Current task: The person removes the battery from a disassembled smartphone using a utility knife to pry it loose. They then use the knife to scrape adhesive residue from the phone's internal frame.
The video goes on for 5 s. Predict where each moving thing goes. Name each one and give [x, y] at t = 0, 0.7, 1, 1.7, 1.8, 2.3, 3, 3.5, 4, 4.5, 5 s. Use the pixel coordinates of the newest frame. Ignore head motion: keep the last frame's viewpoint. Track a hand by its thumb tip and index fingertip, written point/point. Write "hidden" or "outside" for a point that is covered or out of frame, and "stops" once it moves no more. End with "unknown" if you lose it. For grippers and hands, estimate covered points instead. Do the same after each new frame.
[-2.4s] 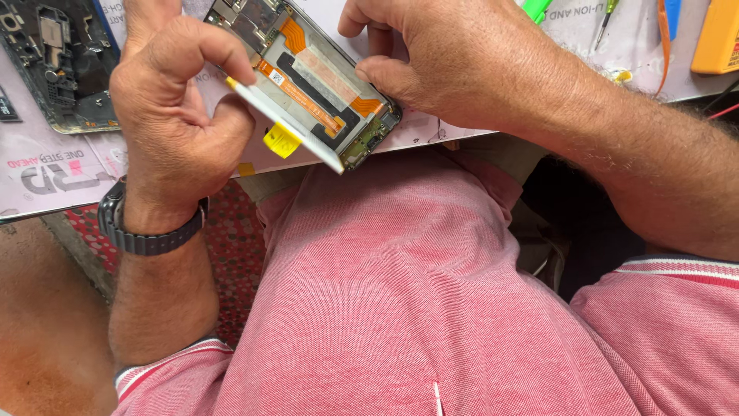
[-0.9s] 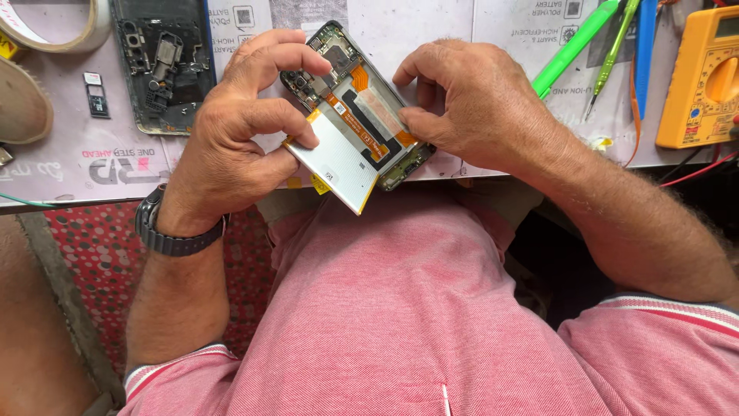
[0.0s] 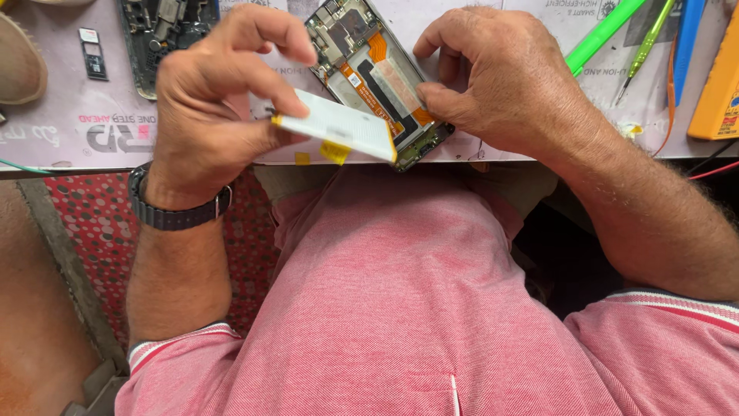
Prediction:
silver phone battery with yellow edges: [336, 127] outside [153, 26] [268, 64] [269, 65] [272, 37] stops
opened smartphone with exposed circuits: [379, 83] [401, 70] [413, 56] [417, 55] [419, 56] [420, 36] outside [455, 1] [465, 10] [461, 1] outside
left hand: [308, 134]/[296, 111] outside outside [272, 18]/outside [270, 24]/outside [378, 134]/[382, 94] outside outside outside outside outside
right hand: [427, 89]/[427, 59] [451, 76]/[450, 42] [465, 58]/[464, 26] [477, 53]/[478, 37] [478, 53]/[481, 40] [485, 41]/[484, 32] [510, 18]/[512, 5] outside outside outside [660, 12]/outside

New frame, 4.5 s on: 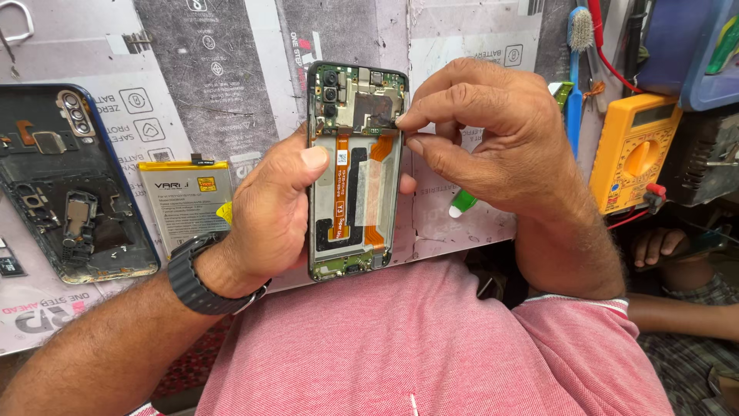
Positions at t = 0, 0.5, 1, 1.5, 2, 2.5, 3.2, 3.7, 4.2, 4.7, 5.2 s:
opened smartphone with exposed circuits: [357, 171] [335, 178] [339, 181] [341, 177] [348, 175] [340, 172] [338, 160] stops
green utility knife: [466, 200] [466, 200] [479, 174] [554, 242] [525, 201] [485, 207] [460, 181] [456, 170] stops
left hand: [315, 142]/[386, 124] [300, 166]/[368, 122] [297, 155]/[376, 123] [298, 156]/[378, 127] [324, 172]/[382, 126] [316, 163]/[374, 123] [319, 166]/[364, 110] [316, 166]/[363, 109] [317, 165]/[365, 110] [318, 161]/[374, 116] [317, 162]/[369, 113]
right hand: [413, 137]/[410, 117] [520, 175]/[536, 160] [474, 193]/[460, 184] [555, 263]/[583, 218] [549, 210]/[559, 186] [503, 218]/[521, 189] [474, 198]/[486, 180] [477, 185]/[480, 164] [477, 185]/[480, 170] stops

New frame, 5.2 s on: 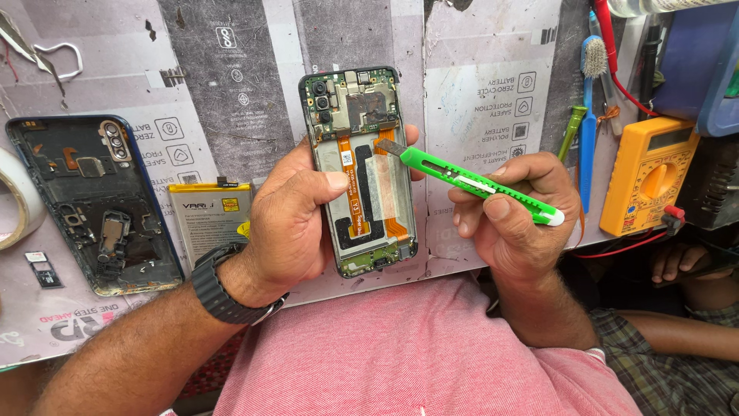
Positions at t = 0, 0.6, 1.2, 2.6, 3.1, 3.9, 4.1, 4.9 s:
green utility knife: [477, 184] [477, 188] [509, 198] [511, 239] [508, 236] [504, 229] [504, 228] [502, 224]
left hand: [336, 174]/[389, 122] [337, 175]/[386, 121] [335, 173]/[385, 115] [322, 170]/[369, 115] [318, 169]/[368, 105] stops
right hand: [498, 202]/[502, 182] [499, 206]/[502, 186] [527, 213]/[539, 199] [556, 247]/[537, 229] [551, 240]/[532, 223] [548, 222]/[526, 215] [548, 220]/[524, 213] [547, 214]/[525, 207]

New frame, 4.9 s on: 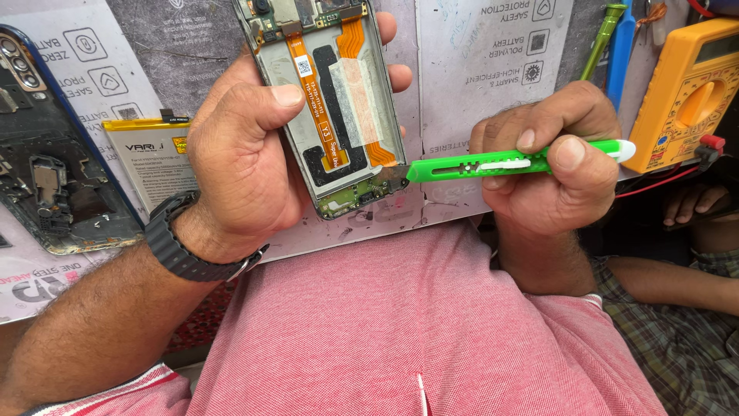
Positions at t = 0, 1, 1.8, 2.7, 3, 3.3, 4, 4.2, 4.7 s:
opened smartphone with exposed circuits: [327, 96] [299, 80] [305, 68] stops
green utility knife: [513, 162] [522, 146] [508, 141] [530, 129] [531, 130] [532, 130] [532, 130] [521, 137] [559, 76]
left hand: [287, 92]/[345, 6] [303, 115]/outside [308, 107]/outside [311, 106]/outside [311, 105]/outside stops
right hand: [569, 147]/[541, 142] [580, 127]/[548, 136] [561, 125]/[531, 130] [596, 115]/[555, 120] [597, 114]/[558, 118] [597, 114]/[558, 118] [595, 117]/[558, 121] [580, 120]/[548, 125] [649, 104]/[583, 73]

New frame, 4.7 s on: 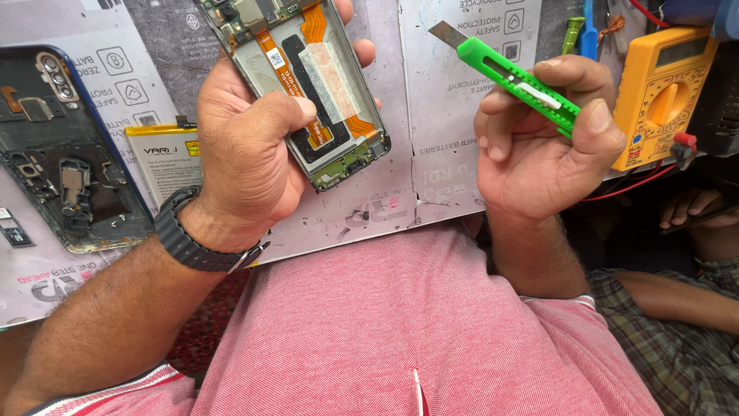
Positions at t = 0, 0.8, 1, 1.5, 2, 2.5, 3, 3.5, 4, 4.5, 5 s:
opened smartphone with exposed circuits: [300, 81] [306, 78] [303, 77] [312, 74] [316, 73] [328, 87] [332, 89] [331, 89] [333, 88] [338, 95] [341, 93]
green utility knife: [527, 88] [528, 89] [523, 90] [499, 118] [465, 137] [450, 139] [452, 137] [473, 133] [483, 132] [486, 122] [491, 111]
left hand: [302, 111]/[314, 5] [308, 111]/[319, 1] [305, 113]/[322, 3] [310, 118]/[333, 18] [317, 117]/[338, 16] [319, 124]/[354, 36] [323, 124]/[352, 32] [321, 124]/[357, 33] [321, 123]/[359, 33] [325, 133]/[366, 43] [336, 112]/[368, 42]
right hand: [607, 107]/[547, 84] [604, 105]/[540, 88] [589, 109]/[535, 85] [501, 129]/[500, 99] [447, 144]/[462, 108] [430, 149]/[447, 118] [431, 147]/[448, 114] [457, 148]/[475, 109] [471, 144]/[494, 107] [467, 137]/[491, 104] [474, 126]/[490, 99]

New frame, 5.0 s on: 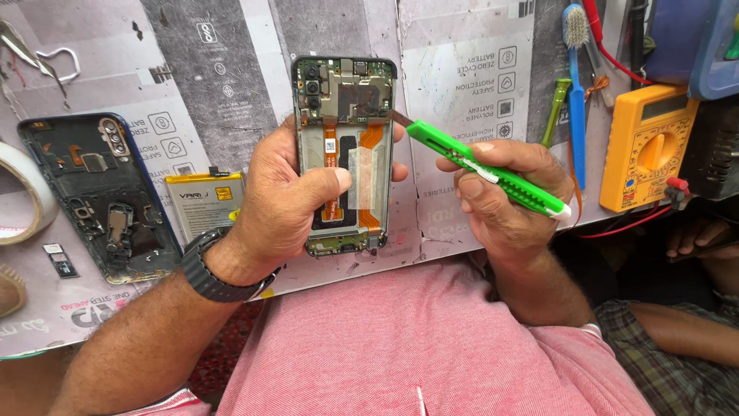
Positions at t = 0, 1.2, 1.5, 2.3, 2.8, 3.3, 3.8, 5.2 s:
green utility knife: [484, 168] [477, 169] [476, 175] [461, 177] [461, 178] [466, 185] [465, 175] [475, 167]
right hand: [469, 181]/[482, 157] [457, 181]/[475, 157] [458, 184]/[473, 163] [440, 187]/[451, 162] [441, 188]/[451, 163] [447, 193]/[462, 169] [446, 185]/[459, 160] [459, 177]/[475, 149]

